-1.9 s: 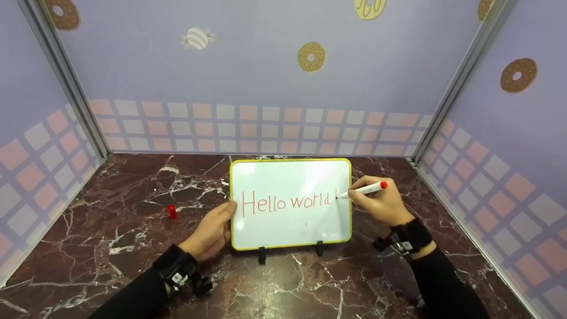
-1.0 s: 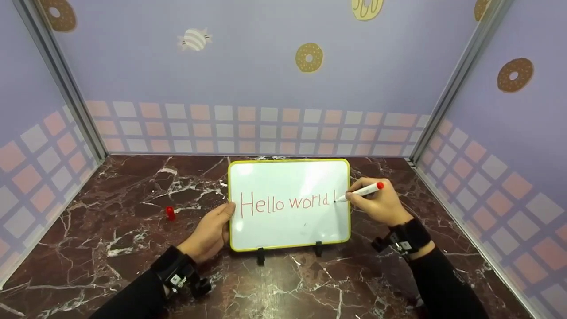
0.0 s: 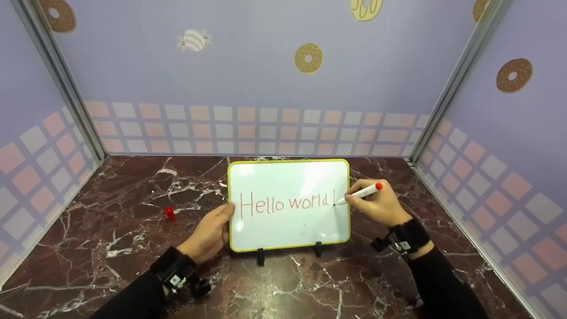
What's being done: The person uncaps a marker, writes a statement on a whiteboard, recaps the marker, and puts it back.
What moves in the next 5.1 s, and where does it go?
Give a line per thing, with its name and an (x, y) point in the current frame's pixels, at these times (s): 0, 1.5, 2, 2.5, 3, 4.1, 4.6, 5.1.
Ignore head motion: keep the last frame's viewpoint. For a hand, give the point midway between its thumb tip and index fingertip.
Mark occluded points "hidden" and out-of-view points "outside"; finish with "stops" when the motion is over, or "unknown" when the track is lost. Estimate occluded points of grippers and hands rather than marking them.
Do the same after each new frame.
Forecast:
white marker with red end: (361, 194) (361, 187) (354, 187) (344, 193) (334, 199) (320, 212) (313, 220) (309, 225)
red marker cap: (169, 214) (169, 214) (169, 214) (169, 214) hidden hidden hidden (222, 205)
left hand: (238, 199) (236, 199) (221, 192) (212, 190) (195, 185) (169, 213) (186, 205) (229, 204)
right hand: (343, 195) (344, 185) (338, 185) (327, 191) (318, 198) (304, 211) (297, 220) (294, 226)

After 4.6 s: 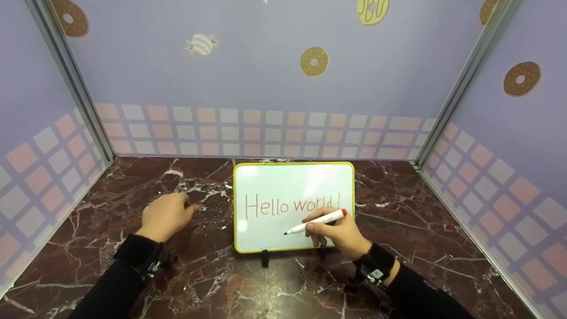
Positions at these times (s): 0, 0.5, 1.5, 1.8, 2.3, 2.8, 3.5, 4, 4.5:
white marker with red end: (318, 222) (314, 227) (313, 228) (314, 226) (313, 228) (314, 231) (305, 229) stops
red marker cap: hidden (228, 206) (266, 232) (268, 233) (275, 238) (277, 240) (271, 228) stops
left hand: (192, 206) (234, 205) (267, 230) (268, 233) (274, 237) (277, 241) (271, 229) (268, 224) (271, 229)
right hand: (302, 222) (298, 228) (298, 227) (299, 226) (298, 228) (301, 233) (300, 226) (292, 229) (294, 231)

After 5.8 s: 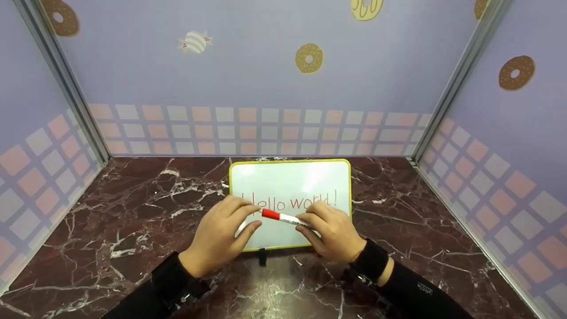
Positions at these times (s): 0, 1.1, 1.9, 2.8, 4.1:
white marker with red end: (299, 222) (348, 173) (372, 166) (369, 185) (367, 199)
red marker cap: (271, 214) (329, 156) (358, 147) (355, 174) (356, 189)
left hand: (258, 211) (221, 183) (205, 178) (188, 183) (184, 191)
right hand: (294, 218) (344, 172) (368, 164) (367, 186) (364, 202)

